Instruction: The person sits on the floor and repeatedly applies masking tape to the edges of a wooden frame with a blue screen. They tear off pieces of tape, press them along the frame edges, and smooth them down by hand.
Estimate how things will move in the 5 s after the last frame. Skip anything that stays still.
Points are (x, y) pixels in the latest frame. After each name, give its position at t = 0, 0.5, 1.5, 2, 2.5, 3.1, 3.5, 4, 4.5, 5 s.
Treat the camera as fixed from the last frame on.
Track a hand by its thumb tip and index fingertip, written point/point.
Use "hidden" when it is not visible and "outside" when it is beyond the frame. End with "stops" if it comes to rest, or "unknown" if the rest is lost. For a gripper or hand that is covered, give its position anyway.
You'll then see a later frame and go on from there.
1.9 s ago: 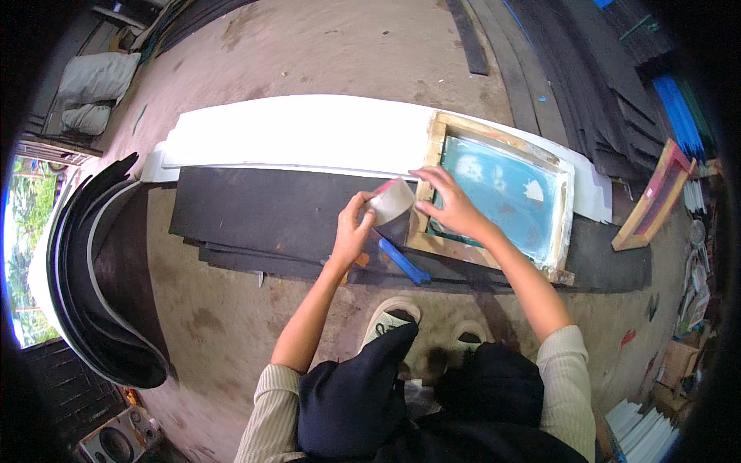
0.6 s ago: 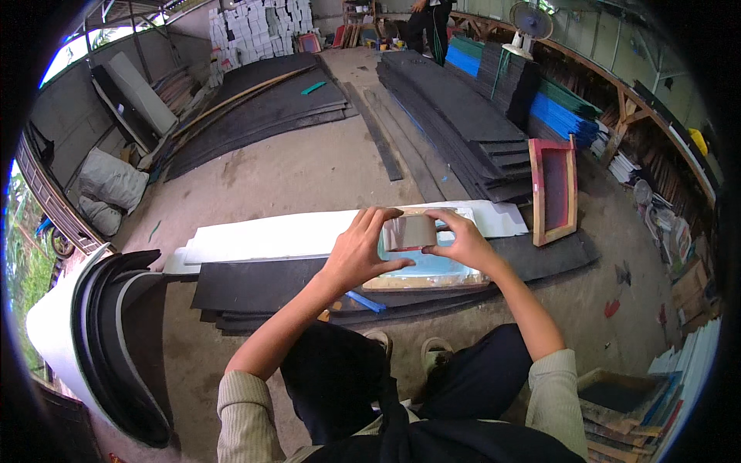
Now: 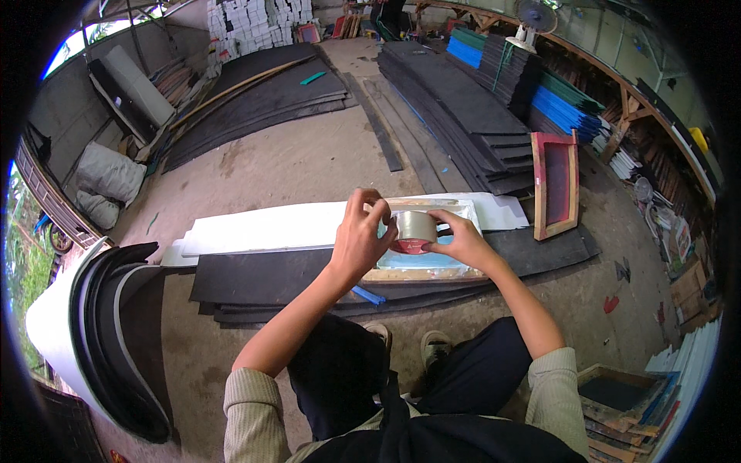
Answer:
roll of clear tape: (413, 230) (392, 240) (419, 234) (412, 258) (409, 258) (402, 261) (397, 262) (416, 214) (433, 227) (405, 249)
left hand: (392, 222)/(383, 214) (390, 205)/(383, 208) (430, 237)/(417, 214) (422, 230)/(417, 228) (416, 227)/(409, 227) (405, 223)/(401, 224) (406, 227)/(399, 223) (409, 226)/(396, 214) (433, 242)/(423, 230) (406, 250)/(395, 249)
right hand: (425, 249)/(427, 213) (415, 214)/(419, 207) (420, 207)/(425, 198) (427, 225)/(425, 208) (429, 220)/(433, 203) (417, 217)/(420, 211) (411, 220)/(415, 215) (417, 194)/(421, 191) (438, 207)/(442, 204) (472, 237)/(475, 237)

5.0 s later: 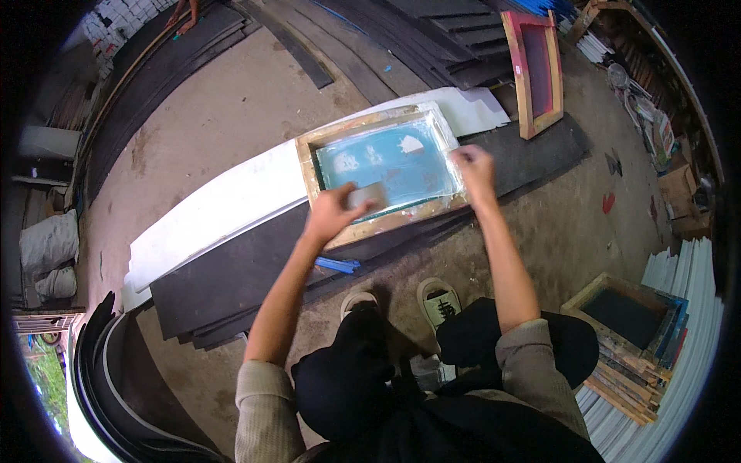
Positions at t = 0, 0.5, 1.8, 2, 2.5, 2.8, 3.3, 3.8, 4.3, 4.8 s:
roll of clear tape: (366, 198) (291, 241) (298, 244) (297, 250) (297, 249) (308, 248) (305, 247) stops
blue utility knife: (337, 265) (337, 265) (337, 265) (337, 265) (337, 265) (337, 265) (325, 261) (362, 271) (341, 248) (350, 236)
left hand: (368, 202)/(352, 199) (286, 228)/(270, 241) (294, 233)/(281, 243) (304, 238)/(288, 245) (323, 237)/(307, 240) (321, 235)/(303, 241) (313, 237)/(298, 242) (312, 236)/(299, 238) (312, 236)/(299, 240) (306, 243)/(294, 247)
right hand: (454, 156)/(458, 154) (472, 195)/(482, 187) (473, 197)/(502, 194) (471, 198)/(501, 193) (471, 198)/(492, 193) (348, 248)/(345, 226) (340, 278)/(336, 259) (362, 278)/(369, 274) (340, 254)/(351, 256) (351, 247)/(362, 246)

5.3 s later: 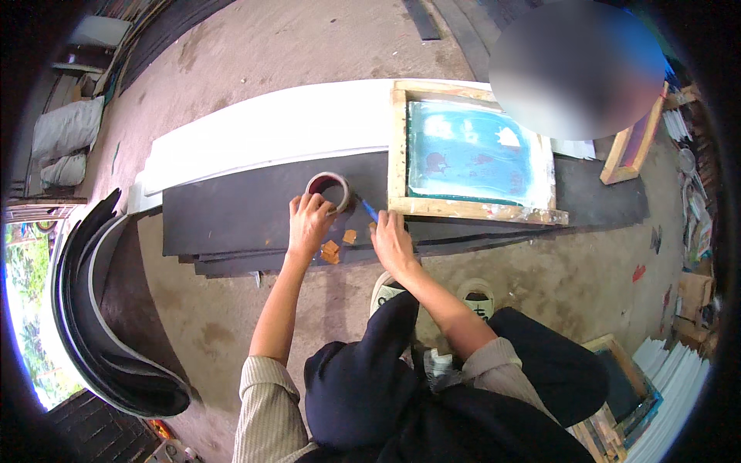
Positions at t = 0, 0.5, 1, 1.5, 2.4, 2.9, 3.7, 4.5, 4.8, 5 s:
blue utility knife: (369, 211) (384, 236) stops
strip of clear tape: (469, 212) (481, 197) (472, 204) (478, 212) (518, 190) (540, 179) (524, 180) (520, 175) (509, 181) (494, 195)
left hand: (334, 214)/(331, 204) (400, 202)/(408, 186) (404, 199)/(406, 194) (409, 199)/(407, 193) (421, 177)/(412, 169) (409, 182)/(410, 171) (405, 178)/(401, 159) (403, 160)/(381, 138) (403, 166)/(380, 154) (405, 179)/(380, 171)
right hand: (374, 229)/(385, 216) (551, 195)/(549, 187) (535, 212)/(537, 208) (545, 222)/(546, 225) (605, 198)/(611, 189) (626, 183)/(619, 177) (620, 182)/(615, 175) (606, 195)/(602, 185) (595, 194)/(593, 193) (578, 197)/(576, 198)

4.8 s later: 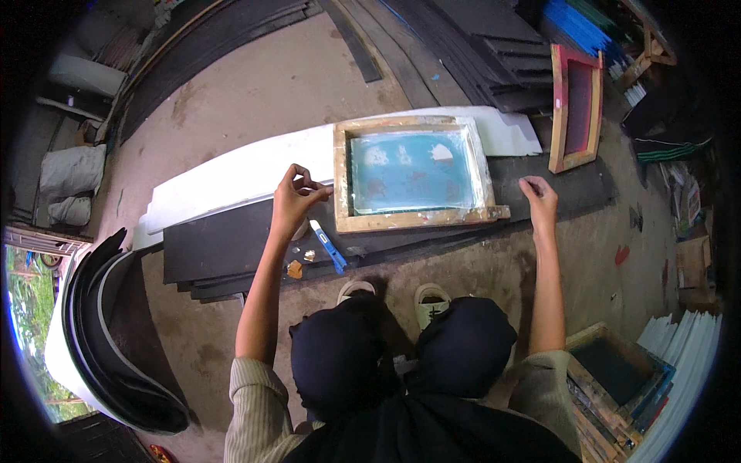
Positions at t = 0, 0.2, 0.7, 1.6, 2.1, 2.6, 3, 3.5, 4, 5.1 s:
strip of clear tape: (425, 186) (424, 203) (418, 213) (415, 216) (415, 216) (415, 216) (417, 216) (426, 215) (428, 223) (443, 223)
left hand: (328, 189)/(309, 182) (340, 201)/(319, 197) (346, 211)/(332, 208) (346, 214)/(341, 205) (349, 216)/(345, 205) (351, 217)/(350, 207) (351, 215)/(351, 209) (370, 207)/(379, 196) (436, 220)/(457, 217) (455, 211)/(474, 210)
right hand: (521, 180)/(523, 180) (512, 189)/(513, 191) (489, 203)/(493, 204) (481, 208)/(484, 203) (480, 209)/(482, 203) (481, 209)/(483, 203) (482, 208)/(483, 202) (481, 199)/(487, 181) (475, 198)/(488, 179) (482, 192)/(493, 178)

